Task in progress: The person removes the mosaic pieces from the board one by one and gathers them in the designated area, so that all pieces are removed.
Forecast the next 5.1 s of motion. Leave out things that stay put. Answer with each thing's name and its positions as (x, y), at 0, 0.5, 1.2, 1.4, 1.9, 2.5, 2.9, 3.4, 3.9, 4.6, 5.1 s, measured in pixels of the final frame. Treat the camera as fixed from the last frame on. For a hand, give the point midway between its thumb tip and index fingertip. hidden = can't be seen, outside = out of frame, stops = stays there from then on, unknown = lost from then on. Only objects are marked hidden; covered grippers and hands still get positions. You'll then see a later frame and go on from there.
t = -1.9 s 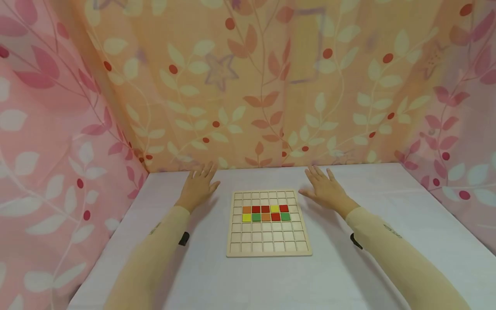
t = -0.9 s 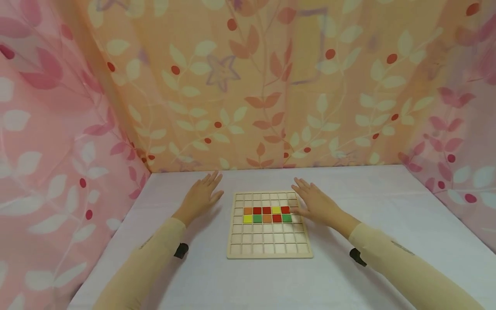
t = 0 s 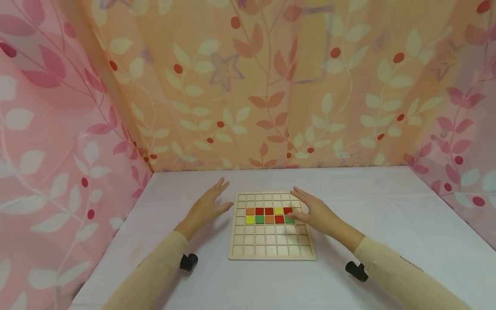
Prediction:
left hand: (229, 193) (234, 196) (232, 198) (232, 200) (232, 208) (234, 216) stops

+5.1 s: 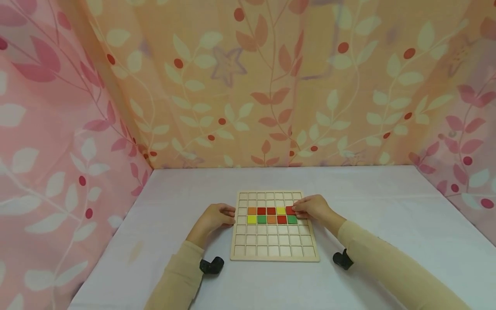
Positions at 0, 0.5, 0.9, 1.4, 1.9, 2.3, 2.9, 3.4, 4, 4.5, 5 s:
red square mosaic tile: (291, 210) (295, 206) (305, 202) (315, 202) (323, 203) (327, 204) stops
right hand: (292, 207) (297, 204) (307, 200) (317, 199) (325, 199) (329, 203) (329, 205) (329, 205) (329, 202) (310, 200) (295, 206)

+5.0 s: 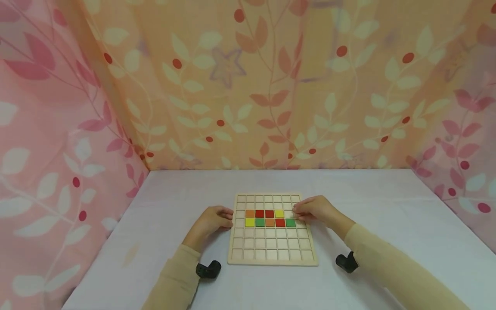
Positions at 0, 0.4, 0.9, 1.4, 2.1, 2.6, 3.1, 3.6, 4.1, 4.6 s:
yellow square mosaic tile: (279, 214) (279, 214) (279, 214) (279, 214) (279, 214) (279, 214) (278, 214) (279, 214) (294, 210) (313, 206)
right hand: (293, 209) (286, 209) (282, 209) (282, 211) (282, 212) (281, 211) (281, 210) (282, 210) (296, 206) (314, 203)

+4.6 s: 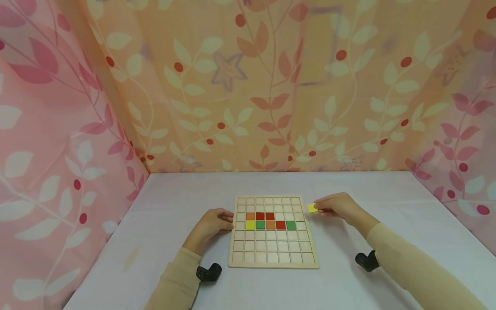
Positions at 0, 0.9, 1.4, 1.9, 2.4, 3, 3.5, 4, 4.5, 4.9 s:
yellow square mosaic tile: (313, 208) (339, 208) (339, 210) (338, 210) (338, 210) hidden hidden (338, 210) stops
right hand: (314, 205) (340, 206) (342, 208) (340, 208) (340, 209) (325, 201) (300, 207) (283, 210) (275, 212) (273, 213)

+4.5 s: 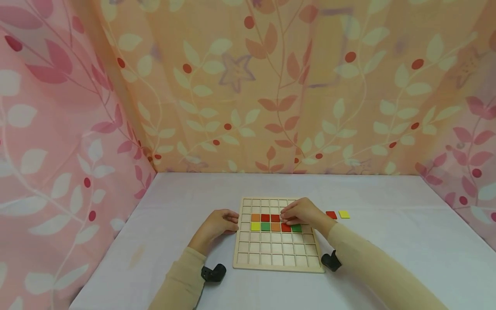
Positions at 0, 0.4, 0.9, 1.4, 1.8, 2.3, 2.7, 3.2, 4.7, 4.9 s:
red square mosaic tile: (275, 218) (275, 218) (275, 218) (275, 218) (275, 218) (275, 217) (279, 215) (298, 212) (355, 210) (358, 211)
right hand: (280, 214) (279, 215) (277, 216) (277, 215) (277, 215) (276, 215) (281, 212) (300, 209) (357, 209) (359, 210)

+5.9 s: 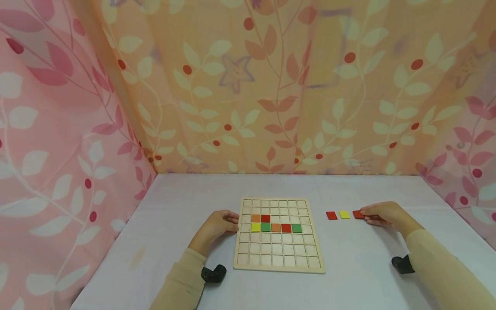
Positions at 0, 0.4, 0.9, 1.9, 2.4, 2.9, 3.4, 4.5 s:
right hand: (362, 213) (365, 212) (365, 213) (317, 205) (299, 209) (284, 214) (274, 215) (269, 218)

